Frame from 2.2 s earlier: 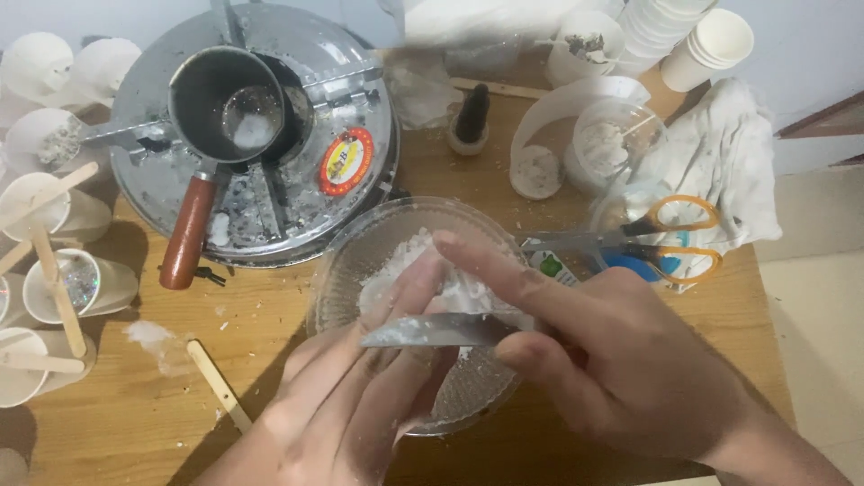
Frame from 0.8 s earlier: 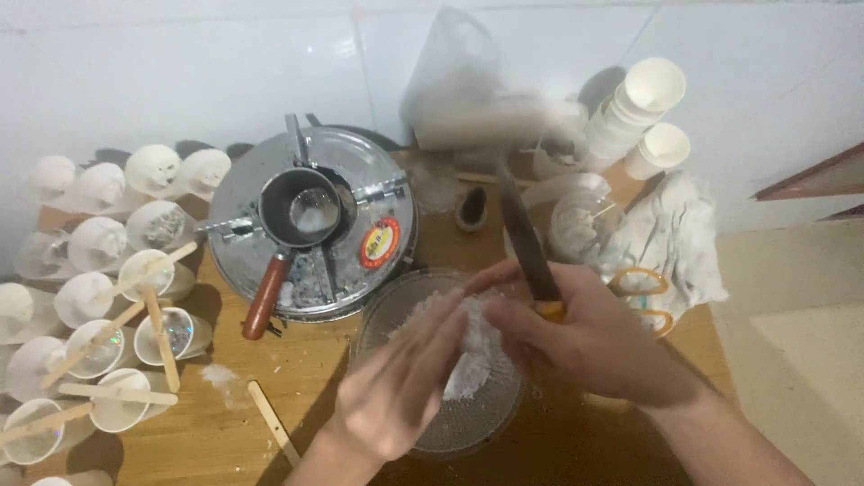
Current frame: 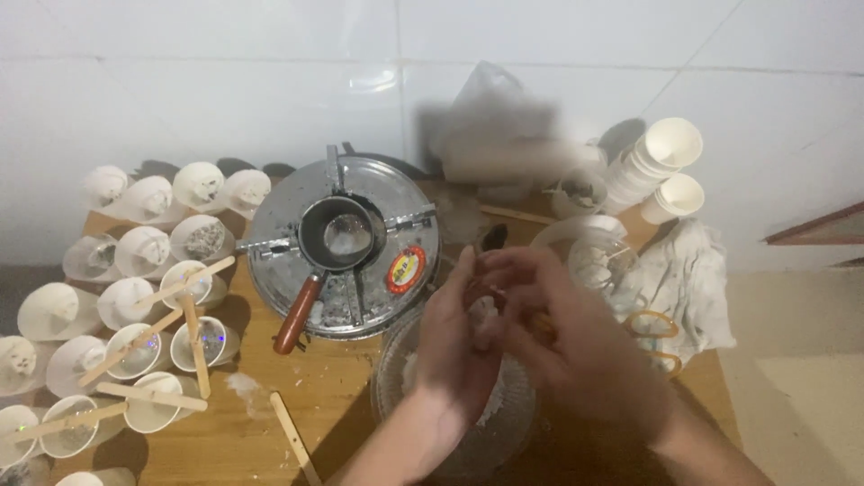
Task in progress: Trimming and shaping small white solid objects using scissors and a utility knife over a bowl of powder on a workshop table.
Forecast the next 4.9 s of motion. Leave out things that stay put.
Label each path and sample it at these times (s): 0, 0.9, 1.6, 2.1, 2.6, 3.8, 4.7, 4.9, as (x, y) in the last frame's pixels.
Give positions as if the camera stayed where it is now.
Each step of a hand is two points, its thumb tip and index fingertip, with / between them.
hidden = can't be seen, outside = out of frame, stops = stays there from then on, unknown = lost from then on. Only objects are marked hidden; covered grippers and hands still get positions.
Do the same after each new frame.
knife with orange handle: (520, 294) (545, 376) (487, 409) (478, 405) (476, 391) (457, 411) (462, 385) (463, 382)
small white wax piece: (483, 319) (495, 378) (487, 379) (484, 381) (477, 384) (459, 380) (469, 372) (470, 371)
left hand: (467, 251)/(500, 261) (469, 334)/(490, 406) (466, 333)/(475, 384) (451, 344)/(471, 406) (446, 378)/(446, 368) (411, 355)/(444, 409) (449, 381)/(454, 421) (452, 387)/(456, 425)
right hand: (487, 322)/(483, 276) (505, 394)/(494, 355) (496, 431)/(501, 344) (498, 427)/(492, 348) (502, 410)/(481, 349) (478, 424)/(464, 353) (489, 400)/(465, 349) (488, 396)/(466, 346)

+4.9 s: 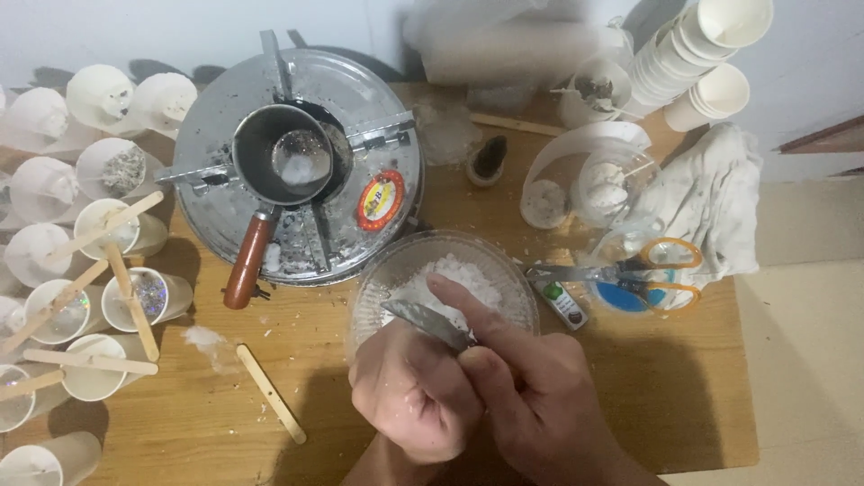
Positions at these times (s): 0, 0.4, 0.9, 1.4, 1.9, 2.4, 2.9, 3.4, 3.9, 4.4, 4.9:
knife with orange handle: (443, 329) (447, 318) (451, 349) (449, 338) (489, 323) (453, 322) (476, 318) (516, 304) (474, 345) (464, 331) (443, 364)
left hand: (428, 340)/(436, 378) (420, 340)/(447, 353) (407, 337)/(428, 371) (426, 345)/(441, 352) (404, 321)/(466, 354) (438, 336)/(449, 352) (410, 330)/(440, 310) (386, 286)/(442, 358) (417, 275)/(467, 345) (414, 280)/(449, 329) (399, 307)/(446, 348)
right hand: (474, 345)/(447, 286) (479, 338)/(429, 296) (476, 369)/(458, 287) (479, 353)/(449, 289) (521, 341)/(445, 310) (488, 341)/(451, 288) (499, 329)/(524, 391) (529, 344)/(509, 329) (524, 362)/(524, 343) (492, 361)/(541, 339) (480, 374)/(522, 354)

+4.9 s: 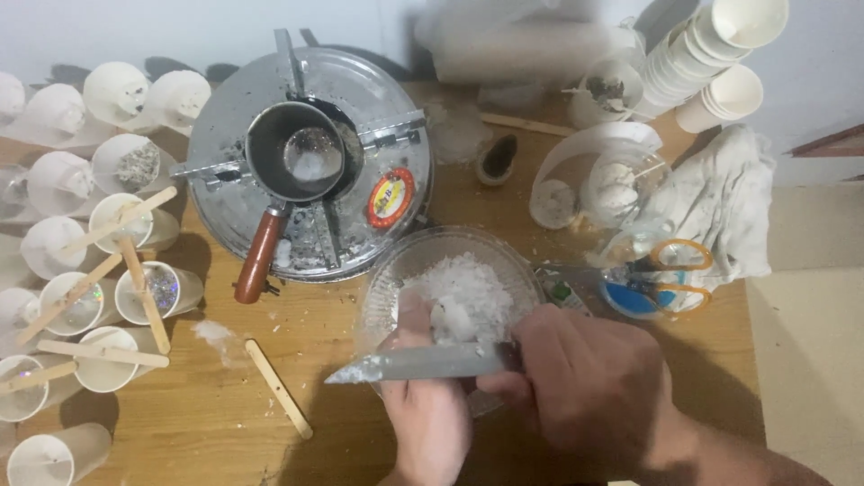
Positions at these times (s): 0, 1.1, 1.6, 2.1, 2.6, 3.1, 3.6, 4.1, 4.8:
knife with orange handle: (452, 360) (444, 328) (457, 332) (441, 324) (456, 344) (433, 334) (461, 342) (480, 342) (457, 352)
small white wax piece: (452, 324) (446, 316) (452, 318) (457, 340) (455, 321) (456, 320) (441, 320) (432, 313) (443, 318)
left hand: (408, 304)/(454, 345) (412, 331)/(417, 295) (412, 325)/(435, 355) (426, 319)/(465, 376) (404, 311)/(459, 329) (406, 319)/(449, 314) (387, 312)/(446, 310) (383, 298)/(446, 329) (392, 310)/(451, 334)
right hand: (490, 370)/(532, 352) (472, 352)/(516, 343) (490, 353)/(526, 347) (481, 351)/(520, 344) (491, 367)/(528, 355) (468, 356)/(511, 347) (499, 357)/(532, 348) (527, 358)/(564, 350) (509, 366)/(544, 356)

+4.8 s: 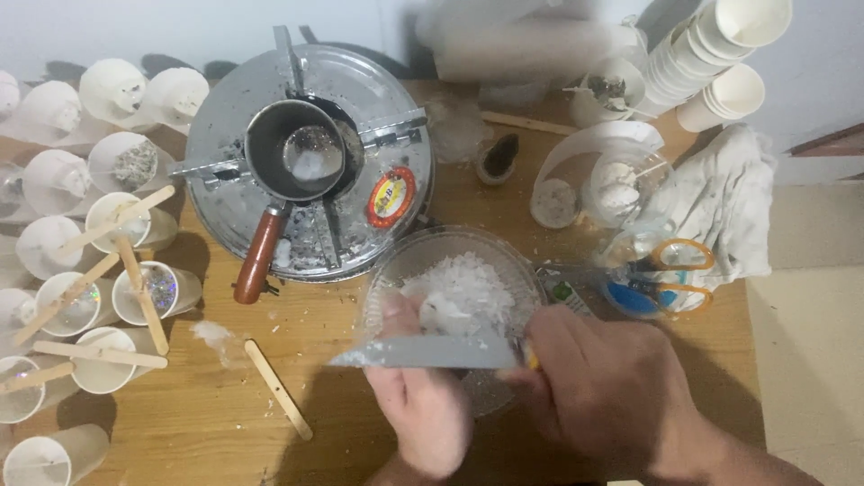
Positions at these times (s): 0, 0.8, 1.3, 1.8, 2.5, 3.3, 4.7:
knife with orange handle: (456, 352) (471, 333) (460, 344) (457, 341) (432, 325) (457, 335) (433, 322)
left hand: (391, 310)/(451, 334) (402, 305)/(445, 357) (397, 304)/(453, 335) (410, 313)/(453, 363) (408, 299)/(440, 343) (395, 283)/(440, 318) (419, 289)/(444, 331)
right hand: (510, 367)/(544, 356) (518, 354)/(555, 346) (512, 356)/(546, 351) (506, 357)/(542, 349) (480, 347)/(524, 340) (503, 353)/(540, 345) (472, 344)/(525, 335)

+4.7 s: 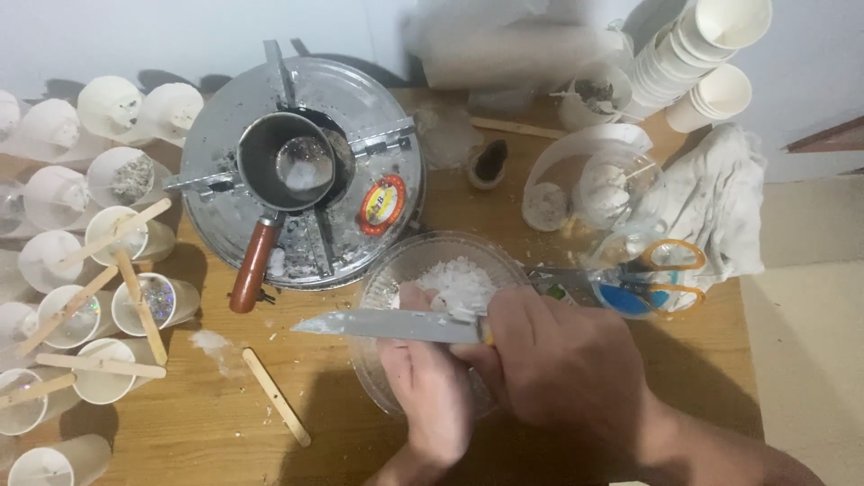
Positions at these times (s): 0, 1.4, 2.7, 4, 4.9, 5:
knife with orange handle: (421, 327) (517, 295) (464, 363) (457, 346) stops
small white wax piece: (443, 311) (457, 325) (458, 327) (445, 342) (447, 333) (446, 334)
left hand: (408, 294)/(434, 336) (425, 333)/(446, 342) (449, 353)/(445, 329) (448, 360)/(433, 364) (456, 353)/(446, 318) (457, 352)/(445, 325)
right hand: (459, 348)/(512, 338) (470, 366)/(478, 338) (512, 387)/(534, 392) (495, 368)/(529, 371) stops

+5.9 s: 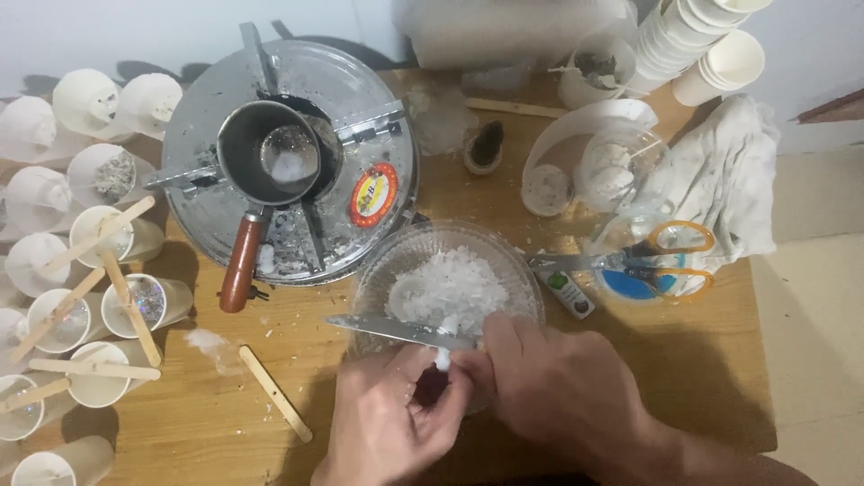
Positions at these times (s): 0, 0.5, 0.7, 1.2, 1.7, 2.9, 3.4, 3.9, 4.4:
knife with orange handle: (425, 335) (443, 340) (442, 340) (439, 329) (439, 324) (433, 320) (452, 294) (445, 327) (428, 321)
small white wax piece: (445, 344) (440, 334) (441, 329) (453, 335) (445, 338) (448, 330) (443, 325) (445, 335) (437, 340)
left hand: (453, 366)/(435, 387) (447, 353)/(446, 346) (446, 350)/(442, 324) (462, 359)/(449, 367) (455, 351)/(439, 381) (455, 349)/(439, 377) (458, 333)/(448, 349) (453, 343)/(441, 362) (445, 345)/(432, 369)
right hand: (463, 359)/(509, 360) (491, 355)/(521, 357) (492, 360)/(522, 365) (476, 355)/(524, 354) (465, 345)/(520, 342) (467, 339)/(525, 338) (501, 314)/(530, 318) (484, 346)/(533, 341) (457, 345)/(511, 341)

